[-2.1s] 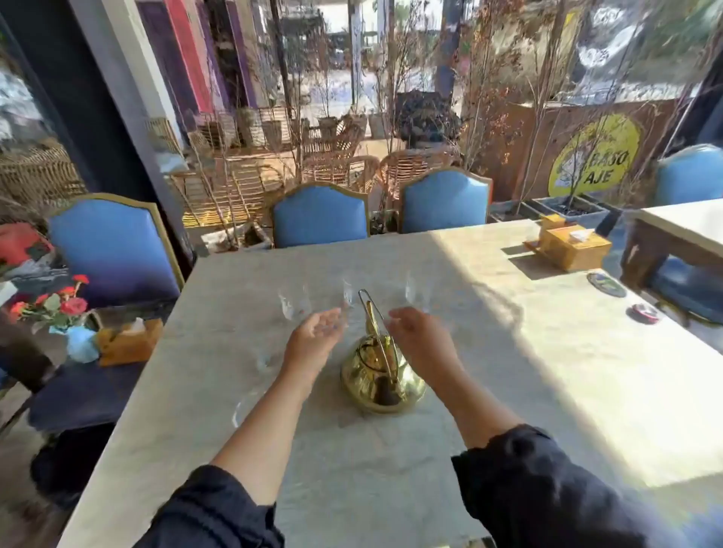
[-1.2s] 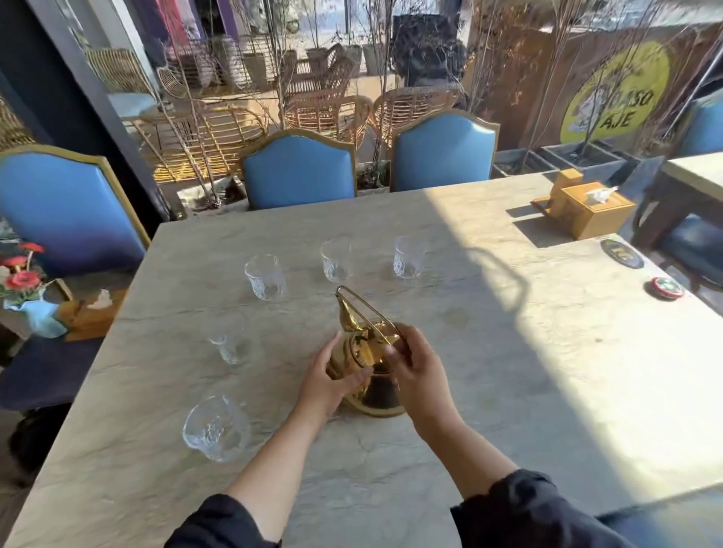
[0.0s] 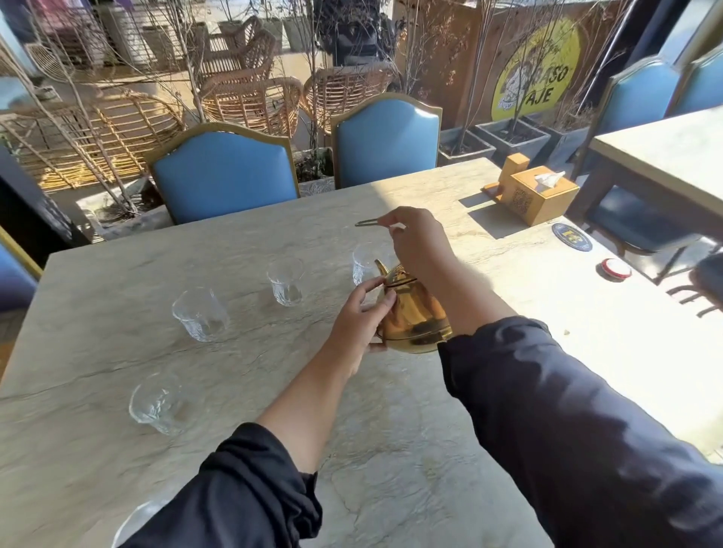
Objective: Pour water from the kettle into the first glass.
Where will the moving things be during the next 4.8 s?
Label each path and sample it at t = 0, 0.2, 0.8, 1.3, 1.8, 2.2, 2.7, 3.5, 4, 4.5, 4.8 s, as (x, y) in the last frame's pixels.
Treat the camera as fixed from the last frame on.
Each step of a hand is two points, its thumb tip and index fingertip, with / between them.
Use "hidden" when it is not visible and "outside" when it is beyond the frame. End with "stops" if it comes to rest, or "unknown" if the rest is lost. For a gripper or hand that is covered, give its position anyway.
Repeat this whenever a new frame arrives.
golden kettle: (412, 311) (413, 310) (411, 308) (414, 308) (414, 307) (413, 312) (387, 325) (328, 321) stops
left hand: (397, 291)/(391, 279) (396, 292)/(392, 280) (395, 291)/(389, 275) (396, 291)/(390, 276) (398, 291)/(392, 277) (395, 293)/(390, 274) (391, 319)/(364, 274) (330, 314)/(303, 285) (327, 313)/(303, 284) stops
right hand: (401, 225)/(382, 220) (400, 223)/(382, 220) (397, 219)/(379, 217) (399, 221)/(379, 217) (400, 220)/(380, 215) (405, 222)/(385, 217) (390, 244)/(380, 240) (301, 232)/(287, 233) (298, 229)/(285, 230) stops

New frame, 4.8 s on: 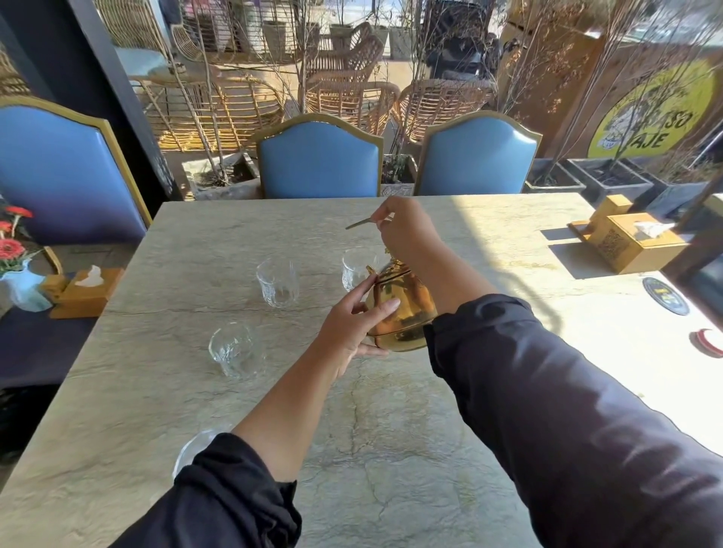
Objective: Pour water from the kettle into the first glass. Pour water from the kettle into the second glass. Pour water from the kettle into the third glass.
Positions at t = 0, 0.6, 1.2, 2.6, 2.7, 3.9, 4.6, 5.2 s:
golden kettle: (402, 308) (399, 308) (397, 315) (319, 315) (319, 313) (315, 311) (318, 313) (325, 349)
left hand: (401, 303)/(380, 274) (398, 303)/(377, 275) (395, 310)/(373, 275) (314, 307)/(295, 283) (315, 307)/(294, 283) (311, 305)/(294, 282) (314, 304)/(293, 281) (333, 352)/(295, 307)
right hand: (390, 221)/(375, 219) (386, 218)/(370, 218) (394, 229)/(379, 225) (285, 230)/(272, 232) (284, 229)/(272, 231) (278, 223)/(263, 226) (288, 224)/(274, 226) (306, 272)/(294, 269)

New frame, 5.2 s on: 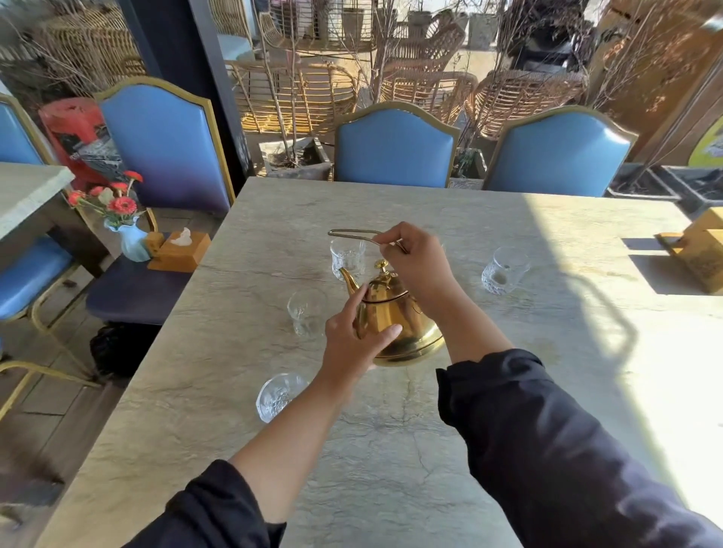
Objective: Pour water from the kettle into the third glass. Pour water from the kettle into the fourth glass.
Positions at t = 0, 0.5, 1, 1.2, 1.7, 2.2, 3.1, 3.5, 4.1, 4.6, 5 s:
golden kettle: (395, 320) (386, 352) (368, 349) (363, 350) (358, 352) (357, 350) (366, 369) (386, 415) (365, 503) stops
left hand: (402, 323)/(369, 279) (391, 347)/(350, 312) (371, 346)/(337, 318) (368, 346)/(334, 318) (364, 349)/(331, 318) (363, 347)/(332, 317) (371, 364)/(335, 322) (389, 425)/(336, 351) (377, 516)/(326, 436) (380, 514)/(331, 442) (382, 519)/(334, 441)
right hand: (387, 246)/(377, 242) (342, 267)/(331, 268) (315, 266)/(304, 268) (310, 266)/(300, 268) (307, 264)/(294, 269) (304, 265)/(293, 272) (331, 281)/(321, 282) (370, 326)/(362, 320) (308, 400)/(297, 402) (294, 397)/(284, 400) (290, 400)/(280, 400)

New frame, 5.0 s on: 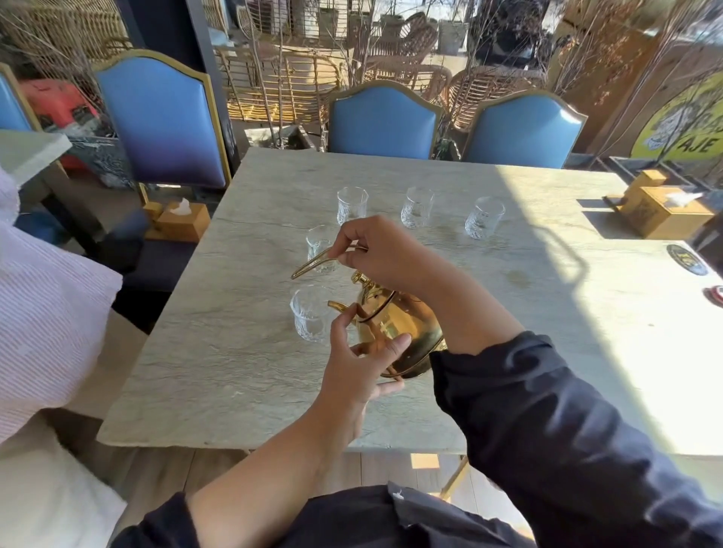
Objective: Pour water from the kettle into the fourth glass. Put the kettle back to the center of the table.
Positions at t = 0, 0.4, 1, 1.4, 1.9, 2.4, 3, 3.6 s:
golden kettle: (398, 330) (399, 331) (396, 333) (395, 333) (395, 336) (408, 347) (444, 286) (448, 282)
left hand: (412, 339)/(367, 305) (413, 341)/(367, 305) (409, 342)/(364, 304) (410, 343)/(365, 304) (406, 346)/(362, 305) (414, 362)/(371, 315) (440, 266)/(421, 252) (441, 270)/(426, 254)
right hand: (342, 255)/(333, 259) (342, 255)/(334, 258) (339, 254)/(330, 257) (336, 253)/(327, 258) (338, 255)/(329, 258) (383, 278)/(376, 266) (455, 244)/(464, 253) (460, 250)/(460, 255)

